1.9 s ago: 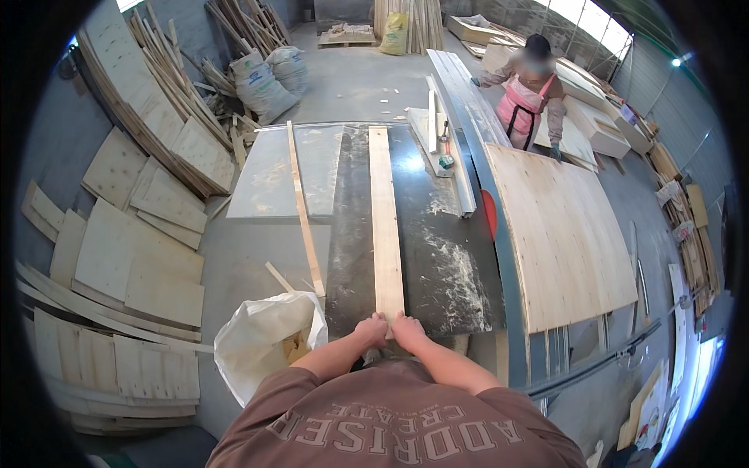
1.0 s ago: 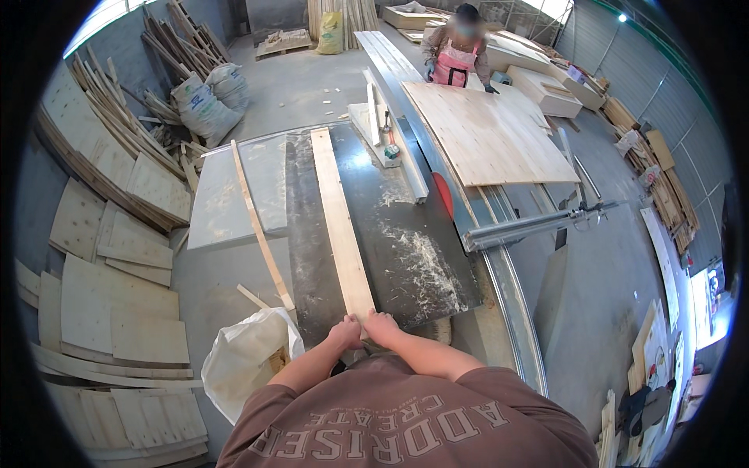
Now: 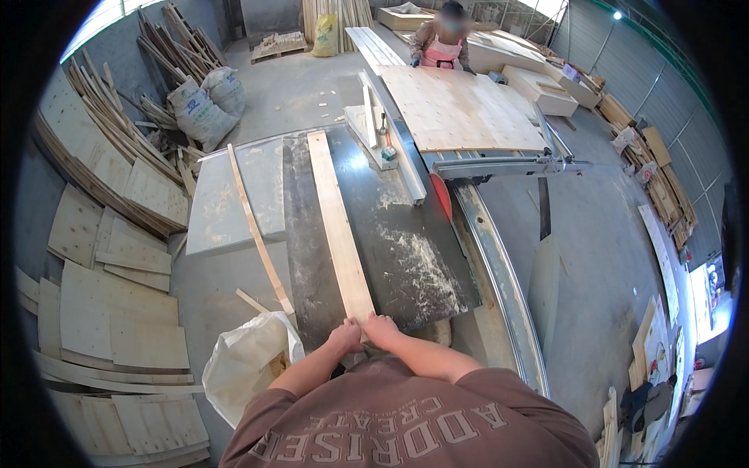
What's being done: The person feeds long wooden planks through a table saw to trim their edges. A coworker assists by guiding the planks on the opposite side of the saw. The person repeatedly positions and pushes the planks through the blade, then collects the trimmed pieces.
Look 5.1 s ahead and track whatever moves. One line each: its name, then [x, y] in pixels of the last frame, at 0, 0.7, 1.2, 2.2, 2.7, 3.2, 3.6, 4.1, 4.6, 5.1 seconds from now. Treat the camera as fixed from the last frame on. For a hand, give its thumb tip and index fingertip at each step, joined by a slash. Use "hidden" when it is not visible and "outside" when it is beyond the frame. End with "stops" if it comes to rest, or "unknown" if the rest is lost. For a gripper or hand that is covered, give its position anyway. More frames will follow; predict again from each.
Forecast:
long plywood strip: hidden hidden hidden hidden [439, 184] [439, 184] [448, 236] [467, 273] [471, 297] [447, 298]
left hand: [359, 350]/[350, 326] [357, 353]/[350, 327] [357, 350]/[348, 328] [353, 352]/[342, 325] [348, 346]/[341, 334] [360, 329]/[351, 344] [386, 330]/[374, 341] [439, 340]/[429, 344] [464, 339]/[458, 339] [452, 344]/[453, 337]
right hand: [374, 332]/[375, 327] [373, 334]/[374, 329] [371, 334]/[373, 329] [381, 329]/[389, 332] [428, 319]/[430, 323] [443, 309]/[445, 315] [459, 306]/[454, 313] [472, 351]/[468, 354] [479, 396]/[476, 395] [494, 416]/[494, 413]

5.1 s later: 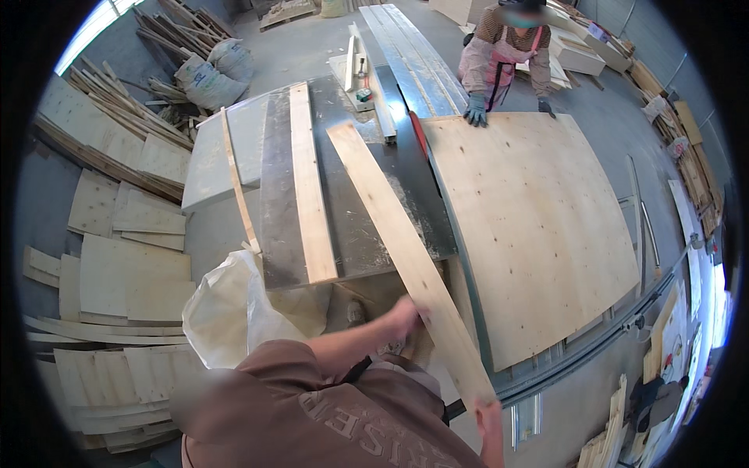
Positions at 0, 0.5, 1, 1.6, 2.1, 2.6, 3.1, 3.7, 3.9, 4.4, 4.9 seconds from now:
long plywood strip: [407, 252] [313, 187] [304, 175] [302, 170] [306, 172] [308, 173] [305, 171] [308, 177] stops
left hand: [430, 308]/[434, 300] [331, 244]/[320, 238] [324, 242]/[288, 223] [333, 251]/[295, 230] [332, 254]/[296, 234] [333, 259]/[297, 238] [332, 261]/[297, 238] [316, 256]/[310, 247] stops
right hand: [476, 400]/[478, 396] [331, 289]/[332, 290] [312, 277]/[306, 286] [317, 276]/[314, 279] [332, 280]/[333, 282] [328, 280]/[333, 282] [327, 279]/[332, 268] [336, 291]/[328, 266] stops

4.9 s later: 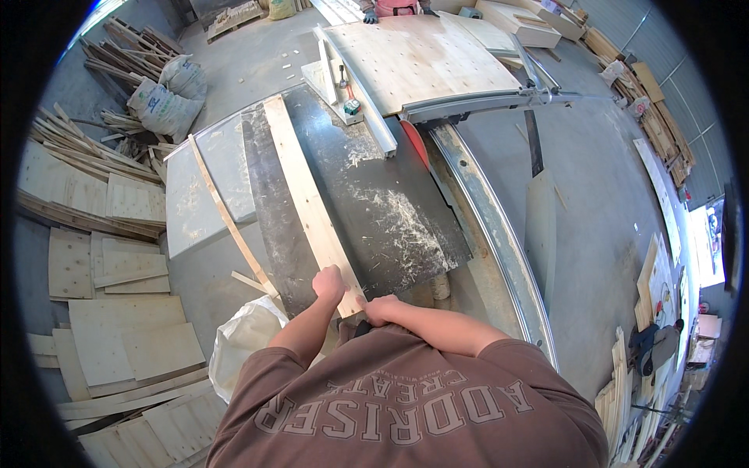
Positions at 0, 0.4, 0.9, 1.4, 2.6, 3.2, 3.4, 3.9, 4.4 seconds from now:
long plywood strip: hidden hidden hidden [410, 135] [443, 221] [464, 257] [474, 282] [400, 220] [315, 205]
left hand: [345, 289]/[335, 280] [346, 289]/[337, 281] [348, 289]/[339, 283] [352, 294]/[348, 298] [410, 312]/[406, 316] [457, 307]/[449, 301] [476, 306]/[472, 303] [410, 244]/[405, 234] [345, 242]/[320, 245]
right hand: [371, 321]/[359, 296] [373, 322]/[362, 296] [371, 307]/[370, 296] [435, 284]/[435, 283] [469, 294]/[468, 300] [491, 354]/[489, 356] [505, 393]/[501, 393] [467, 345]/[461, 350] [357, 310]/[353, 317]

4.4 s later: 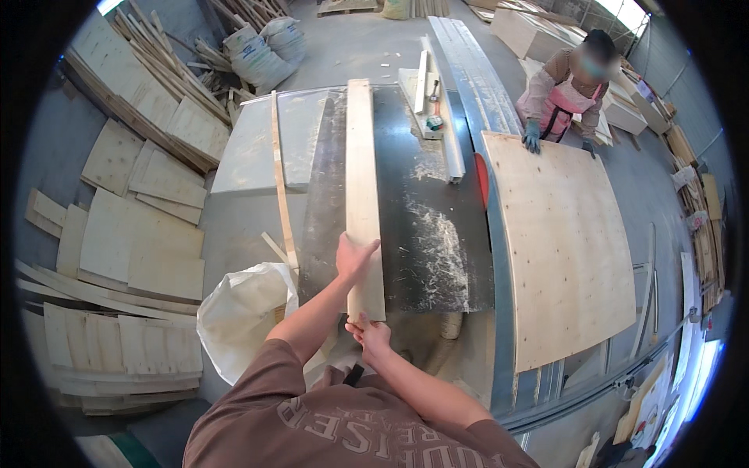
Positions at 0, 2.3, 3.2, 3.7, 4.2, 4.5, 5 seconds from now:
left hand: [377, 242]/[352, 235] [362, 286]/[344, 244] unknown
right hand: [361, 311]/[355, 315] [369, 307]/[372, 305] [369, 306]/[375, 291] [369, 306]/[374, 293] [370, 307]/[376, 290] [369, 308]/[379, 292] [435, 294]/[441, 291]

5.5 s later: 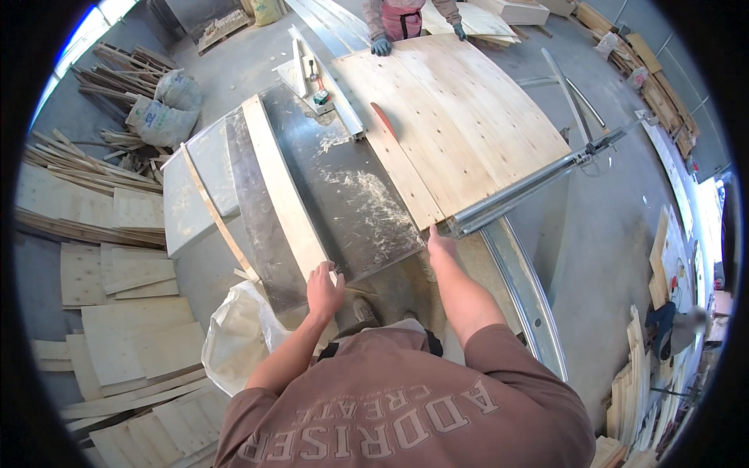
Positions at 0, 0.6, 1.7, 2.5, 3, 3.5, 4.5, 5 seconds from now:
long plywood strip: [396, 161] [410, 193] [434, 239] [281, 175] [273, 191] [271, 189] [271, 189] [269, 183]
left hand: [340, 277]/[332, 266] [381, 285]/[374, 274] [455, 284]/[449, 280] [314, 211]/[299, 208] [312, 247]/[283, 244] [325, 254]/[286, 250] [321, 252]/[285, 248] [320, 281]/[305, 259]
right hand: [432, 228]/[448, 244] [454, 268]/[451, 275] [491, 352]/[489, 352] [343, 280]/[344, 284] [323, 297]/[329, 303] [324, 306]/[337, 272] [339, 285]/[334, 263] [329, 283]/[327, 270]

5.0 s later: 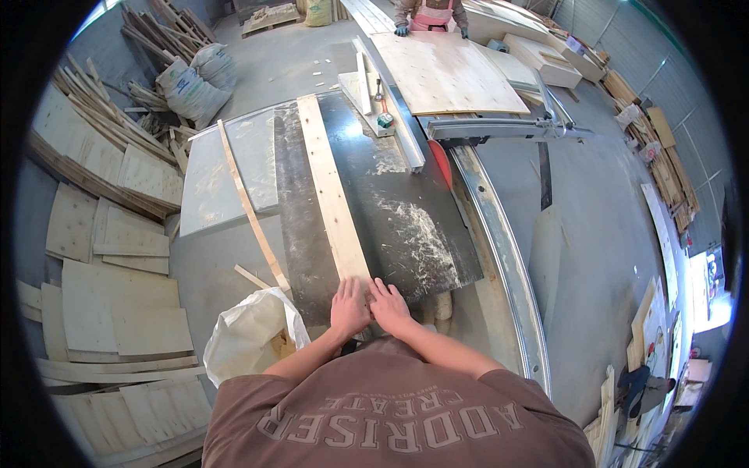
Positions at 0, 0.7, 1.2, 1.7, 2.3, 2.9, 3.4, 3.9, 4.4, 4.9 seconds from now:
left hand: [367, 304]/[355, 279] [364, 309]/[361, 291] [364, 308]/[362, 291] [364, 307]/[362, 290] [365, 307]/[363, 291] [365, 308]/[364, 291] [367, 308]/[364, 291] [366, 308]/[364, 291] [368, 308]/[365, 291] [378, 315]/[375, 292]

